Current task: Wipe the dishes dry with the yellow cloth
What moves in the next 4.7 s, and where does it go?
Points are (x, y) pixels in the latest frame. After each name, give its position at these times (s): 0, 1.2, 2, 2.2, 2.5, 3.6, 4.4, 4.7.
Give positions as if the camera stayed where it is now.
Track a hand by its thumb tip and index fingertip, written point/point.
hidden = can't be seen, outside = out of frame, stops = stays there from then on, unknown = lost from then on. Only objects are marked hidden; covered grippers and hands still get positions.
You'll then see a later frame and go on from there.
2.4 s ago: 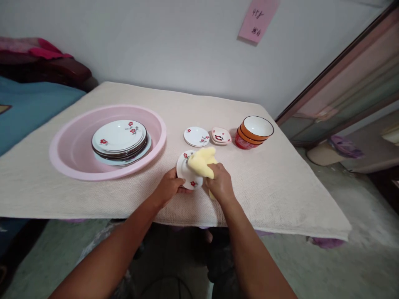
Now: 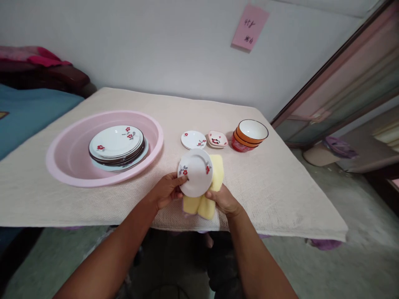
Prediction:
yellow cloth: (207, 193) (220, 186) (220, 190) (220, 191) (219, 191) (216, 191) (214, 190) (208, 187)
small white plate with red flowers: (195, 173) (189, 148) (192, 140) stops
left hand: (189, 178)/(191, 179) (189, 151)/(188, 151) (192, 150)/(190, 150) (196, 150)/(192, 149) (203, 150)/(197, 145) (196, 149)/(193, 146) (200, 150)/(195, 145) (188, 147)/(187, 146)
right hand: (204, 192)/(196, 176) (222, 182)/(219, 177) (221, 186)/(217, 182) (221, 187)/(217, 182) (220, 186)/(216, 182) (217, 186)/(212, 181) (215, 186)/(211, 182) (208, 183)/(205, 179)

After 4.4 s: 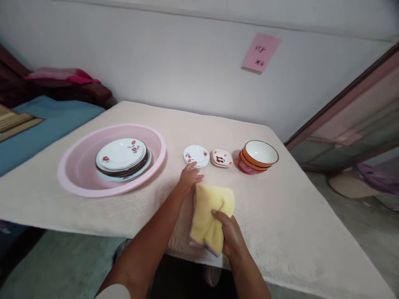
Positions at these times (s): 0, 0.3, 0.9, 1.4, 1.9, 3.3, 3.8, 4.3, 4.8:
yellow cloth: (211, 216) (204, 212) (197, 209) (195, 209) (195, 210) (220, 187) (185, 186) (182, 197) (193, 199)
small white plate with red flowers: (121, 153) (121, 153) (120, 153) (112, 154) (118, 151) (203, 192) (198, 187) (195, 190) (188, 189)
left hand: (201, 168)/(197, 162) (184, 168)/(185, 166) (113, 157)/(102, 164) (102, 157)/(95, 160) (106, 153)/(99, 154) (199, 195)/(202, 181) (193, 200)/(193, 188) (185, 191)/(185, 194) (183, 184)/(186, 189)
right hand: (212, 211)/(209, 205) (204, 208)/(203, 201) (197, 207)/(197, 201) (194, 207)/(194, 200) (195, 207)/(195, 201) (214, 187)/(213, 182) (189, 203)/(183, 192) (190, 209)/(182, 205) (203, 207)/(197, 200)

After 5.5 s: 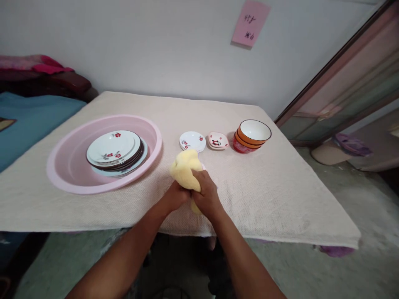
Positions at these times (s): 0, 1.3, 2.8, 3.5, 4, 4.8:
yellow cloth: (188, 170) (188, 185) (189, 168) (200, 192) (220, 168) (203, 189)
small white plate with red flowers: (195, 172) (191, 171) hidden (189, 169) (197, 169) (197, 163)
left hand: (194, 190)/(198, 175) (185, 172)/(189, 173) (186, 183)/(191, 176) (177, 171)/(177, 163) (183, 174)/(181, 167) (188, 172)/(188, 183)
right hand: (195, 187)/(189, 170) (195, 192)/(189, 192) (202, 179)/(195, 164) (195, 182)/(195, 172) (209, 175)/(213, 169) (198, 177)/(196, 173)

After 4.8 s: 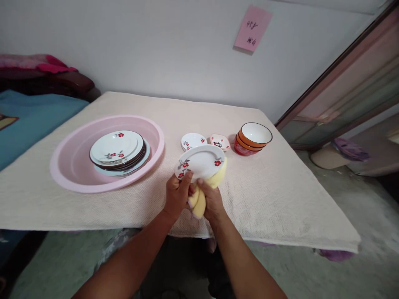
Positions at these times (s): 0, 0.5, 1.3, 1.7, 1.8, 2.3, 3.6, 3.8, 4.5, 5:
yellow cloth: (206, 189) (223, 177) (205, 193) (221, 179) (217, 181) (218, 182) (216, 187) (215, 187) (217, 191) (217, 191)
small white plate with red flowers: (199, 164) (205, 165) (201, 162) (199, 170) (198, 166) (199, 169) (189, 148) (189, 145) (193, 143) (193, 142)
left hand: (191, 173)/(190, 184) (197, 174)/(196, 175) (192, 171)/(191, 178) (185, 170)/(184, 172) (185, 170)/(184, 173) (192, 174)/(190, 176) (181, 151)/(181, 151) (184, 149)/(184, 148) (191, 150)/(187, 147) (191, 150)/(185, 145)
right hand: (200, 178)/(198, 174) (216, 173)/(217, 166) (201, 180)/(202, 172) (209, 178)/(211, 171) (206, 177)/(207, 170) (212, 181)/(209, 172) (214, 187)/(212, 185) (214, 189)/(212, 186) (216, 191)/(214, 189) (215, 191)/(214, 189)

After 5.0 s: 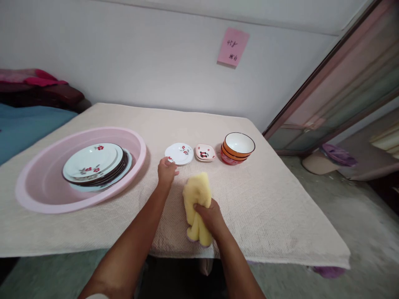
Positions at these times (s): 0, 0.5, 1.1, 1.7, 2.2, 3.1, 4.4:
yellow cloth: (198, 206) (197, 206) (197, 201) (182, 200) (178, 199) (184, 200) (189, 182)
small white plate with red flowers: (92, 160) (92, 160) (92, 160) (92, 160) (93, 162) (65, 163) (175, 183)
left hand: (175, 162)/(169, 157) (175, 162)/(172, 159) (170, 167)/(169, 165) (130, 180)/(132, 192) (77, 164)/(58, 165) (43, 159)/(45, 161) (174, 189)/(178, 177)
right hand: (196, 206)/(196, 204) (196, 205)/(195, 203) (194, 198)/(194, 195) (176, 195)/(175, 193) (173, 197)/(174, 194) (180, 197)/(181, 194) (186, 180)/(188, 176)

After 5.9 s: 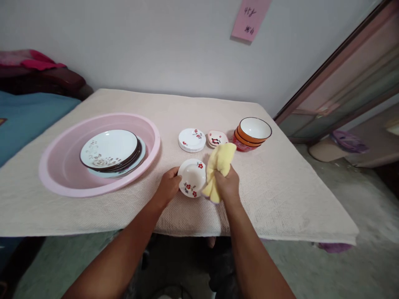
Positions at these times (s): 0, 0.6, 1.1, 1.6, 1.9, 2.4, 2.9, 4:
yellow cloth: (218, 169) (188, 168) (200, 169) (181, 178) (205, 169) (201, 167) (187, 173) (201, 168)
small white plate with red flowers: (192, 178) (199, 172) (183, 166) (183, 162) (187, 166) (191, 175) (199, 172) (184, 168)
left hand: (184, 178)/(189, 169) (187, 181)/(190, 176) (176, 170)/(177, 160) (175, 168)/(176, 163) (179, 168)/(181, 163) (194, 180)/(197, 171) (192, 179)/(191, 173) (176, 168)/(179, 161)
right hand: (216, 172)/(215, 165) (191, 183)/(187, 167) (201, 179)/(199, 166) (188, 192)/(180, 179) (207, 177)/(205, 168) (199, 176)/(197, 162) (195, 188)/(185, 178) (207, 180)/(203, 169)

